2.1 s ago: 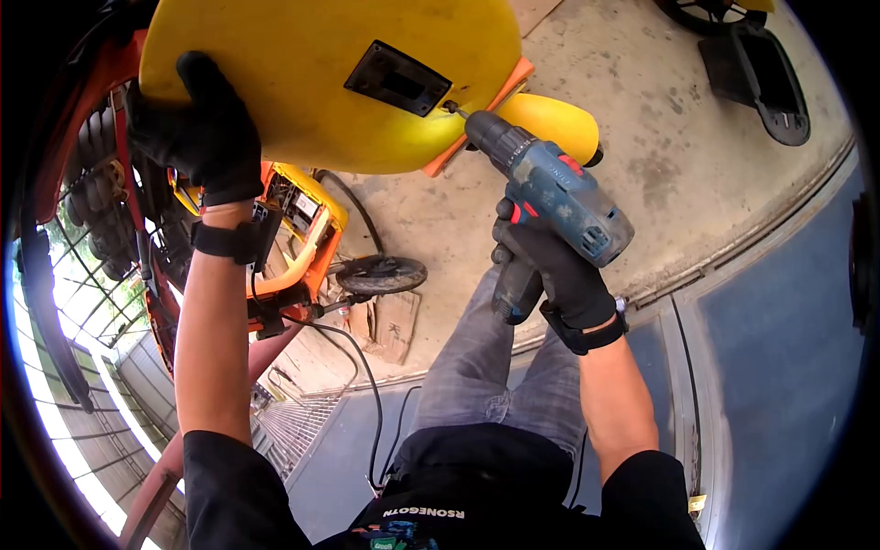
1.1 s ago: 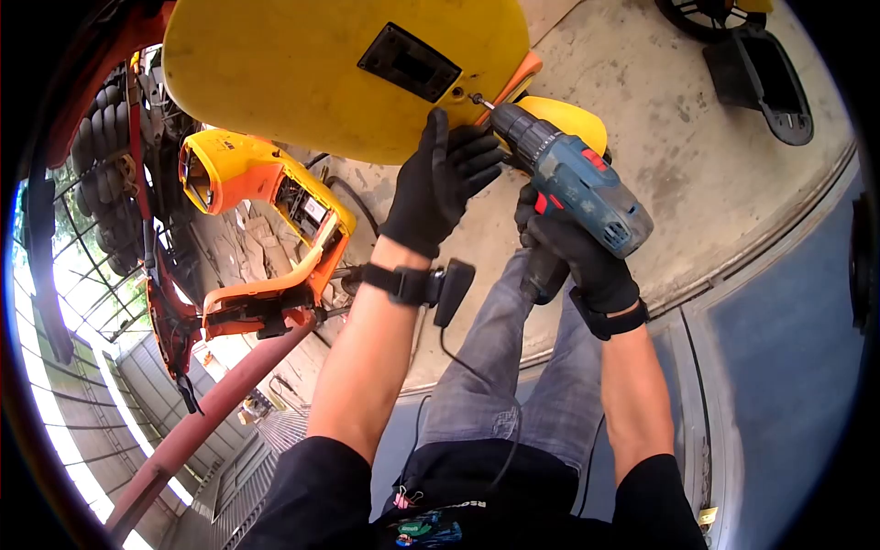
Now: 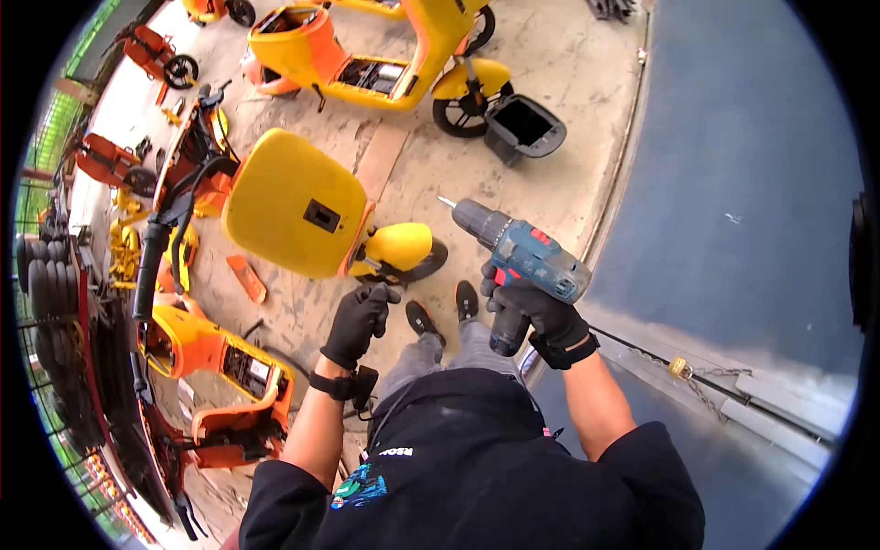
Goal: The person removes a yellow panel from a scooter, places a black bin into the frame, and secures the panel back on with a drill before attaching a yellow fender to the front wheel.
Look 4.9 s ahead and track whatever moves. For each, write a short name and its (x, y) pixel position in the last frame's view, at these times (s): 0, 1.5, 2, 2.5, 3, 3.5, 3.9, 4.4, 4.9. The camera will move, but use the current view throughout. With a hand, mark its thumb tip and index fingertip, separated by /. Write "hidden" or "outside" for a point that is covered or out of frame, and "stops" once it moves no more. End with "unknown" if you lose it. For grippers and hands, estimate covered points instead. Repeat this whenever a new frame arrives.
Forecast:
blue cordless drill: (529, 258) (650, 149) (596, 104) (589, 107) (589, 112) (596, 111) (591, 109) (592, 110) (596, 120)
left hand: (382, 281)/(394, 296) (575, 125)/(568, 127) (540, 63)/(553, 86) (516, 80)/(530, 87) (512, 76)/(523, 78) (502, 72)/(515, 77) (502, 69)/(514, 75) (508, 69)/(518, 79) (526, 65)/(525, 66)
right hand: (501, 288)/(496, 261) (642, 164)/(626, 148) (604, 131)/(564, 124) (600, 131)/(563, 123) (596, 141)/(561, 128) (605, 140)/(563, 127) (601, 136)/(559, 126) (591, 139)/(557, 124) (575, 156)/(557, 136)

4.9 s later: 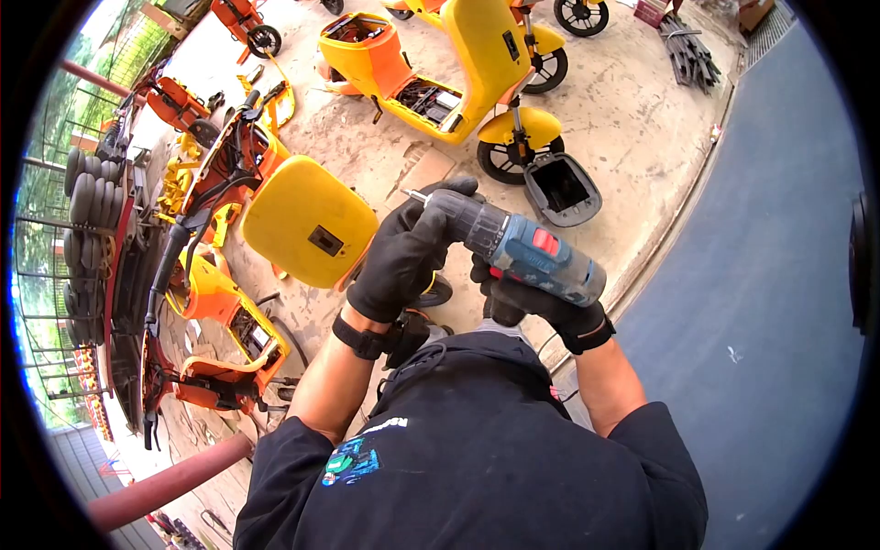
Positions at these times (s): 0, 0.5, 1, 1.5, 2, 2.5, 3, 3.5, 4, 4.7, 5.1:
blue cordless drill: (529, 257) (513, 262) (510, 254) (509, 240) (531, 227) (536, 225) (524, 234) (477, 345) (416, 403) (485, 395) (552, 327)
orange and yellow scooter: (249, 172) (249, 172) (249, 172) (249, 172) (249, 172) (249, 172) (249, 172) (249, 172) (249, 172) (259, 205) (259, 190)
left hand: (438, 198)/(467, 182) (478, 246)/(501, 213) (460, 241)/(494, 203) (443, 233)/(473, 200) (478, 308)/(490, 267) (491, 314)/(498, 293) (437, 316)/(435, 288) (310, 286)/(295, 277) (263, 226)/(240, 212) (270, 198)/(257, 190) (271, 206)/(256, 198)
right hand: (496, 288)/(489, 260) (486, 283)/(477, 259) (470, 291)/(462, 255) (469, 279)/(466, 256) (488, 264)/(481, 247) (491, 265)/(479, 240) (498, 263)/(491, 242) (450, 348)/(458, 335) (395, 401)/(406, 395) (466, 403)/(475, 395) (536, 343)/(541, 336)

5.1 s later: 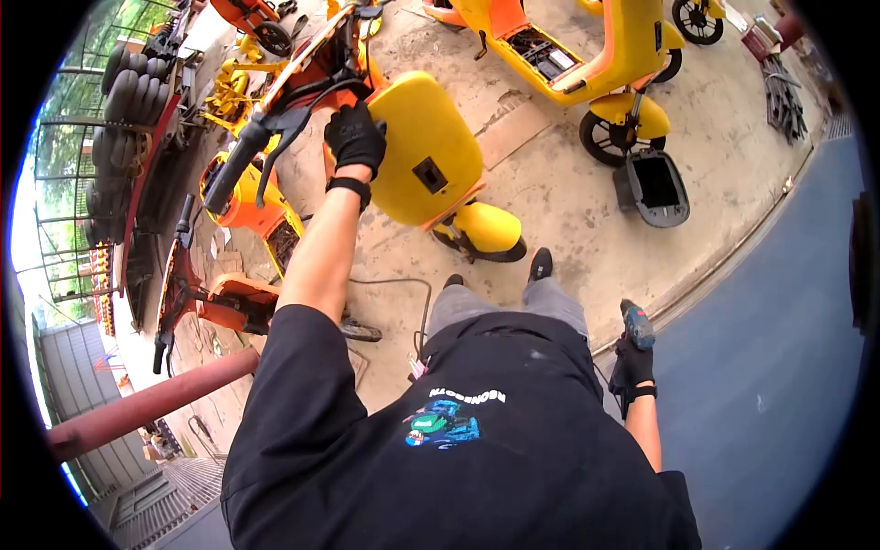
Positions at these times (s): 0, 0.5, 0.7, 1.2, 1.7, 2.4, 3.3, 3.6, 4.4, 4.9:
blue cordless drill: (637, 327) (649, 328) (645, 343) (642, 346) (632, 378) (631, 371) (610, 385) (621, 358) (650, 179) (649, 159)
yellow scooter front panel: (417, 148) (425, 141) (422, 140) (419, 145) (433, 144) (433, 152) (440, 151) (449, 149) (475, 125) (471, 130)
orange and yellow scooter: (351, 99) (359, 80) (359, 78) (359, 77) (357, 73) (357, 74) (360, 80) (363, 73) (421, 129) (422, 136)
left hand: (381, 120)/(362, 106) (402, 98)/(376, 78) (406, 98)/(379, 86) (408, 99)/(375, 85) (409, 100)/(373, 85) (407, 113)/(375, 97) (424, 112)/(395, 95) (430, 92)/(394, 92) (382, 96)/(370, 107) (369, 96)/(362, 107)
right hand: (618, 338)/(624, 332) (635, 342)/(638, 336) (631, 355)/(634, 350) (623, 359)/(626, 350) (616, 394)/(619, 390) (615, 381)/(618, 379) (594, 399)/(596, 395) (606, 369)/(607, 373) (648, 196)/(642, 185) (647, 156)/(653, 173)

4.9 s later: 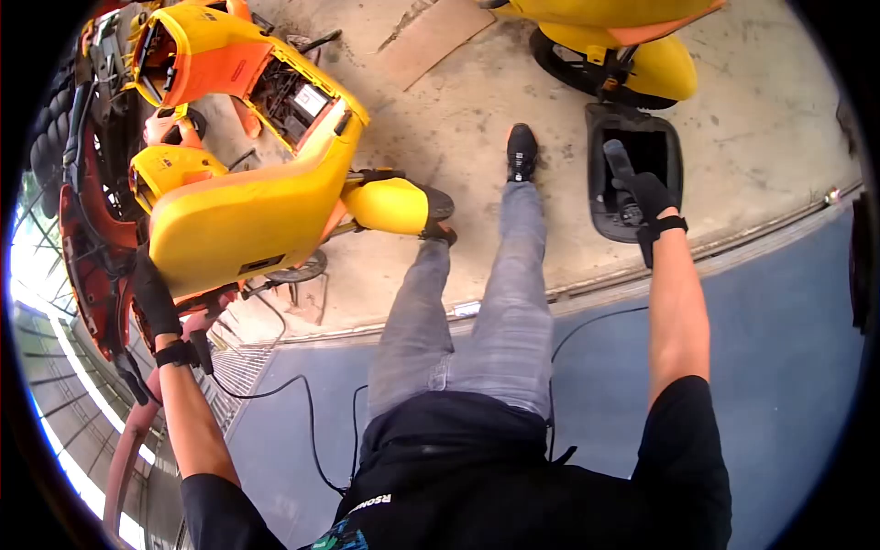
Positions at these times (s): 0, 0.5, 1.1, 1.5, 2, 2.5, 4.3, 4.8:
yellow scooter front panel: (247, 223) (249, 225) (248, 227) (246, 224) (176, 285) (202, 304) (225, 305) (273, 324)
orange and yellow scooter: (268, 124) (272, 123) (282, 115) (261, 125) (131, 208) (139, 253) (176, 262) (186, 293)
left hand: (142, 250)/(150, 238) (151, 258)/(152, 251) (144, 260)/(150, 253) (145, 261)/(148, 250) (145, 305)/(127, 299) (121, 360)/(117, 346) (130, 360)/(132, 352) unknown
right hand: (619, 155)/(620, 184) (630, 188)/(633, 186) (620, 190)/(650, 164) (615, 185)/(629, 159) (324, 184)/(313, 151) (181, 288)/(145, 274) (197, 300)/(175, 276) unknown

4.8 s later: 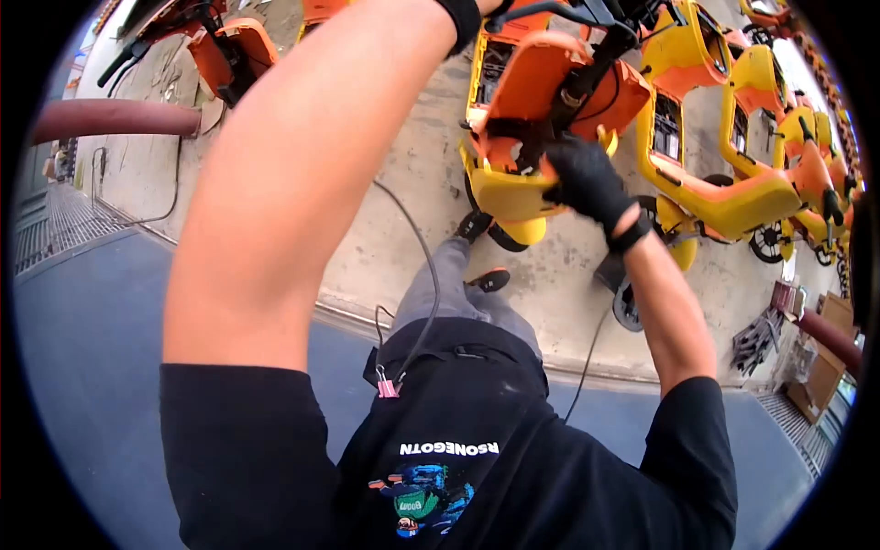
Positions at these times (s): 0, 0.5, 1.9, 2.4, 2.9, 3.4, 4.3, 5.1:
yellow scooter front panel: (556, 186) (562, 241) (594, 381) (522, 426) (244, 252) (320, 103) outside outside
orange and yellow scooter: (548, 74) (552, 102) (544, 99) (557, 100) (535, 82) stops

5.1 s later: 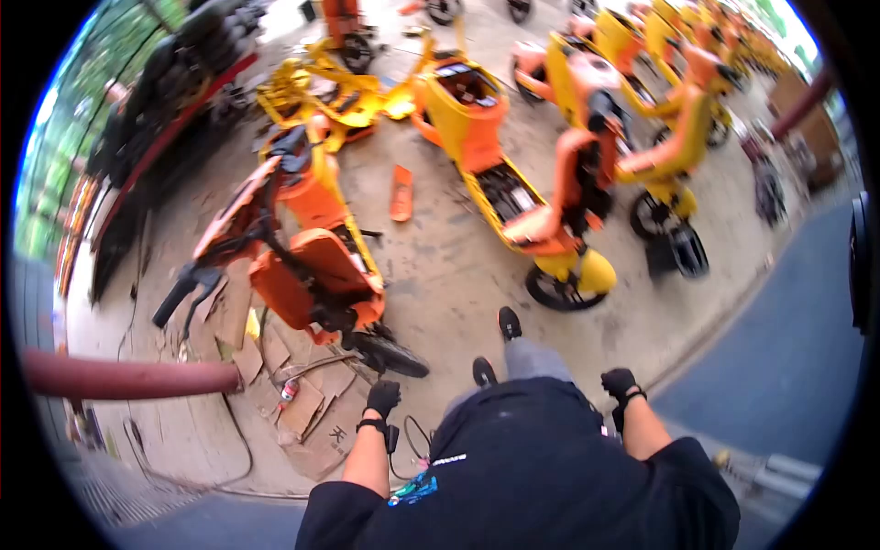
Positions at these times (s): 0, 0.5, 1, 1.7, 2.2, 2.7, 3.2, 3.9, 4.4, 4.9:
blue cordless drill: (684, 249) (684, 249) (684, 249) (684, 249) (684, 249) (678, 251) (721, 258) (610, 359) (577, 342) (575, 315)
orange and yellow scooter: (536, 199) (536, 199) (536, 199) (536, 199) (536, 199) (526, 185) (528, 184) (502, 136) stops
left hand: (402, 393)/(396, 390) (436, 374)/(438, 369) (534, 334)/(528, 338) (601, 212)/(582, 196) (599, 206)/(584, 189) (605, 203)/(595, 196) (613, 212)/(617, 203) (610, 242)/(613, 233) (560, 287)/(555, 286) (561, 277)/(556, 276)
right hand: (599, 374)/(603, 382) (616, 430)/(615, 429) (672, 375)/(670, 379) (708, 305)/(706, 311) (686, 256)/(690, 247) (678, 258)/(683, 252) (707, 253)/(705, 254) (602, 349)/(600, 346) (573, 341)/(574, 337) (569, 319)/(571, 313)

